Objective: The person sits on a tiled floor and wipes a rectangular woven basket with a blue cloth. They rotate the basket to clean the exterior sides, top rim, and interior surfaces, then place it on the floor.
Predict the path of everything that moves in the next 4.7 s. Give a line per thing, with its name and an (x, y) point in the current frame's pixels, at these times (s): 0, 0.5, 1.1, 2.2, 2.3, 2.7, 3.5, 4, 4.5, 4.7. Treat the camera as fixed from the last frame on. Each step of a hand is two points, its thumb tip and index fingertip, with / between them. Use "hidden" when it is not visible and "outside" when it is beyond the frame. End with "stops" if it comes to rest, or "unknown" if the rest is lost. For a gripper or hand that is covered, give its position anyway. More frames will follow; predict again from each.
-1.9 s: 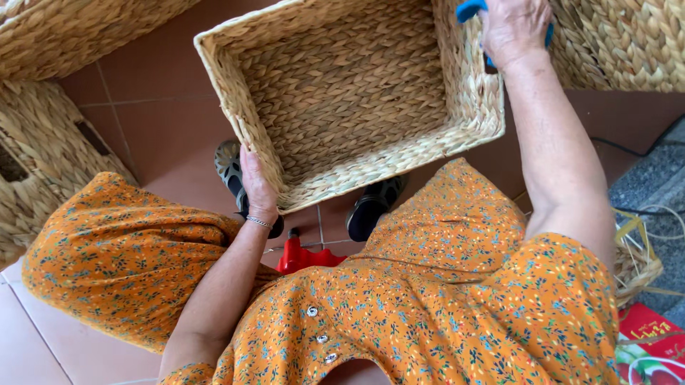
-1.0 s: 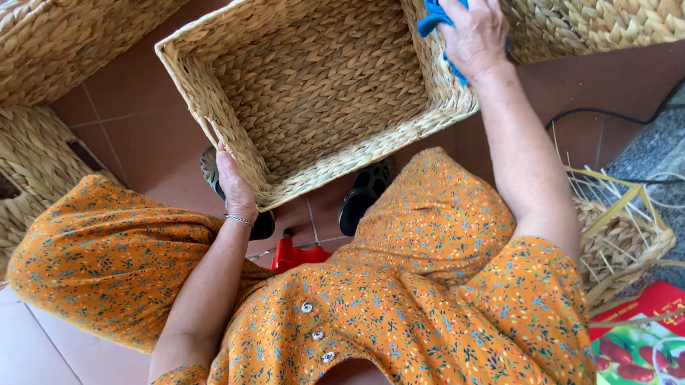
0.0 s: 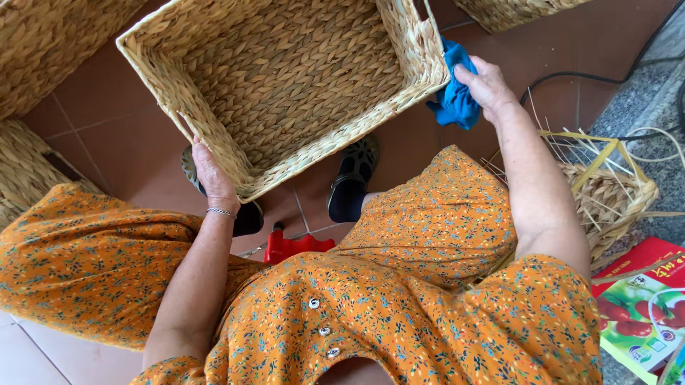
rectangular woven basket: (287, 75) (311, 60) (301, 73) (203, 69) (194, 63) (179, 49) (119, 58) (127, 72) (125, 76) (121, 80)
blue cloth: (457, 91) (511, 67) (462, 140) (341, 124) (414, 43) (369, 26) (285, 42) (291, 37) (283, 38) (281, 39)
left hand: (197, 146)/(196, 132) (198, 140)/(199, 126) (296, 127)/(298, 116) (246, 170)/(224, 144) (234, 168)/(214, 141) (174, 185)/(151, 161) (98, 193)/(102, 180) (64, 182)/(89, 185) (58, 173)/(94, 176) (84, 215)/(80, 184)
right hand: (454, 66)/(451, 57) (538, 53)/(519, 45) (501, 151)/(495, 104) (397, 153)/(384, 88) (449, 73)/(444, 46) (377, 34)/(380, 8) (287, 74)/(299, 29) (291, 65)/(305, 26) (285, 64)/(296, 24) (281, 62)/(289, 29)

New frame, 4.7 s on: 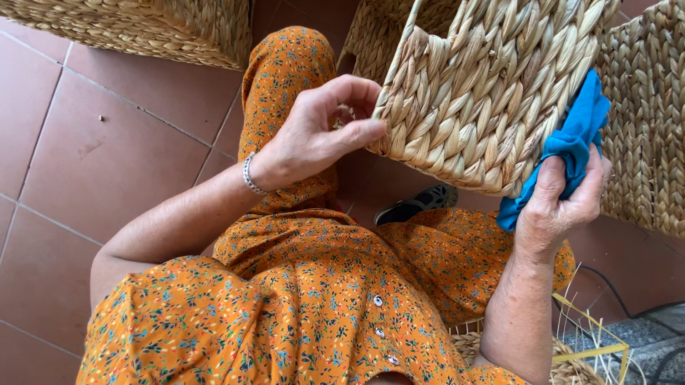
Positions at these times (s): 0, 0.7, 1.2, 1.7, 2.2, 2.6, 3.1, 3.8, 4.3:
rectangular woven basket: (478, 81) (484, 78) (486, 77) (513, 85) (567, 86) (585, 74) (584, 63) (566, 59) (553, 69)
blue cloth: (565, 145) (569, 148) (564, 154) (549, 190) (630, 178) (565, 78) (590, 48) outside outside
left hand: (378, 125)/(382, 102) (378, 110)/(377, 109) (384, 100)/(383, 96) (428, 73)/(436, 82) (495, 34)/(487, 42) (477, 31)/(469, 43) (474, 35)/(472, 48) (487, 16)/(486, 32) (513, 13)/(506, 25)
right hand: (554, 157)/(572, 144) (555, 159)/(570, 148) (549, 166)/(571, 151) (559, 190)/(573, 170) (557, 220)/(612, 217) (550, 115)/(560, 86) (551, 89)/(564, 55) (651, 9)/(664, 2) (662, 32)/outside

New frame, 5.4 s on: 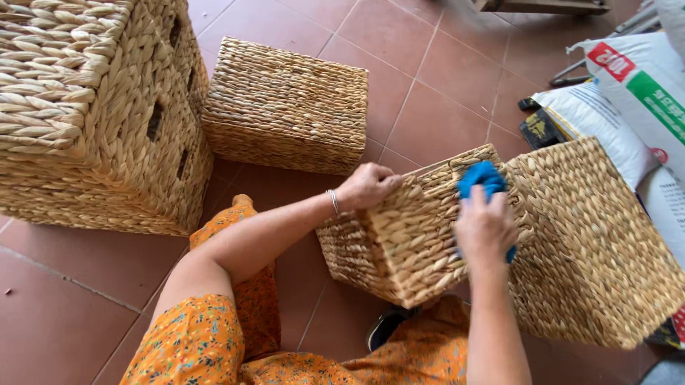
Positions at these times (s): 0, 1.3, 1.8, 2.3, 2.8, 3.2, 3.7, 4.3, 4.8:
rectangular woven basket: (417, 227) (410, 216) (405, 202) (421, 210) (409, 227) (413, 206) (408, 219) (424, 242) (415, 221)
blue cloth: (483, 192) (511, 178) (396, 182) (391, 196) (377, 217) (365, 235) (452, 204) (496, 190) (415, 202)
left hand: (400, 179)/(396, 186) (397, 166)/(386, 173) (374, 155)/(371, 166) (362, 170)/(364, 181) (363, 173)/(362, 184) (350, 163)/(352, 170) (355, 170)/(359, 181) (376, 203)/(372, 216) (360, 175)/(360, 185)
right hand: (462, 201)/(473, 191) (502, 188)/(511, 184) (407, 196)/(403, 191) (395, 223)/(394, 212) unknown

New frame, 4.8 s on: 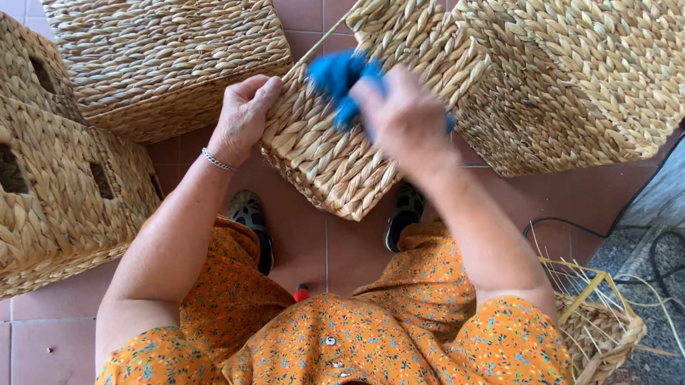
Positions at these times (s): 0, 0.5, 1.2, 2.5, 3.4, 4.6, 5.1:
rectangular woven basket: (369, 107) (359, 98) (354, 103) (377, 125) (363, 100) (363, 91) (359, 87)
blue cloth: (353, 86) (330, 157) (376, 110) outside (399, 28) (359, 75) (334, 118)
left hand: (277, 83)/(287, 94) (262, 71)/(272, 77) (261, 71)/(270, 75) (315, 100)/(324, 111) (298, 69)/(308, 83) (290, 57)/(299, 68) (283, 58)/(293, 69)
right hand: (370, 98)/(369, 95) (350, 168)/(342, 161) (385, 137)/(382, 126) (438, 19)/outside (392, 61)/(394, 42) (375, 90)/(366, 80) (355, 138)/(343, 127)

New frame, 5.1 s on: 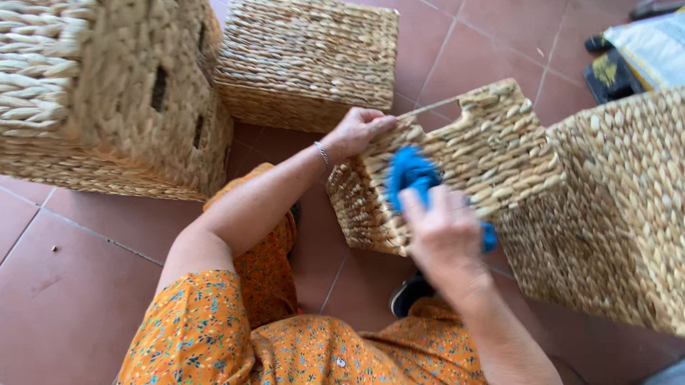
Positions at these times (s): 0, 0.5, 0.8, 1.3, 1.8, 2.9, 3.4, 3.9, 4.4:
rectangular woven basket: (441, 169) (440, 181) (443, 176) (432, 177) (436, 176) (445, 180) (439, 185) (449, 175) (436, 178)
blue cloth: (420, 186) (562, 172) (414, 221) (561, 172) (496, 166) (443, 169) (552, 159) (397, 211) (528, 165)
left hand: (392, 120)/(393, 130) (392, 132)/(393, 141) (381, 128)/(382, 139) (387, 131)/(387, 143) (388, 131)/(390, 141) (389, 134)/(391, 146) (396, 141)/(398, 152) (391, 134)/(393, 146) (392, 132)/(394, 144)
right hand: (429, 209)/(424, 196) (542, 179)/(554, 171) (420, 241)/(414, 228) (544, 181)/(566, 161) (472, 189)/(513, 142) (446, 186)/(443, 170) (526, 162)/(547, 150) (407, 228)/(400, 211) (503, 174)/(522, 165)

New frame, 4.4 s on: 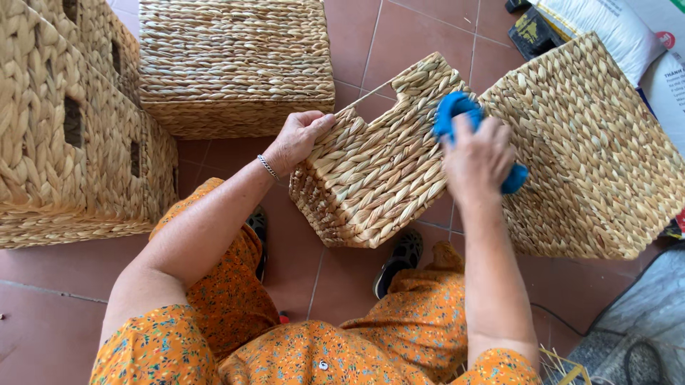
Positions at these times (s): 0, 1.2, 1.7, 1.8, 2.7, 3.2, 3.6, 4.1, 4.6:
rectangular woven basket: (385, 155) (397, 158) (395, 154) (395, 150) (398, 153) (396, 166) (396, 153) (392, 154) (386, 161)
blue cloth: (464, 126) (384, 157) (371, 169) (342, 204) (344, 172) (452, 120) (389, 154) (404, 137) (475, 116)
left hand: (333, 118)/(338, 130) (336, 124)/(339, 137) (333, 122)/(338, 134) (335, 122)/(338, 135) (341, 121)/(345, 134) (353, 129)/(355, 139) (343, 118)/(347, 128) (338, 117)/(344, 127) (345, 120)/(350, 130)
right hand: (445, 139)/(460, 128) (393, 165)/(386, 157) (372, 186)/(374, 170) (354, 213)/(345, 199) (362, 175)/(350, 167) (433, 134)/(450, 122) (400, 166)/(392, 154) (395, 159)/(402, 148) (460, 122)/(474, 106)

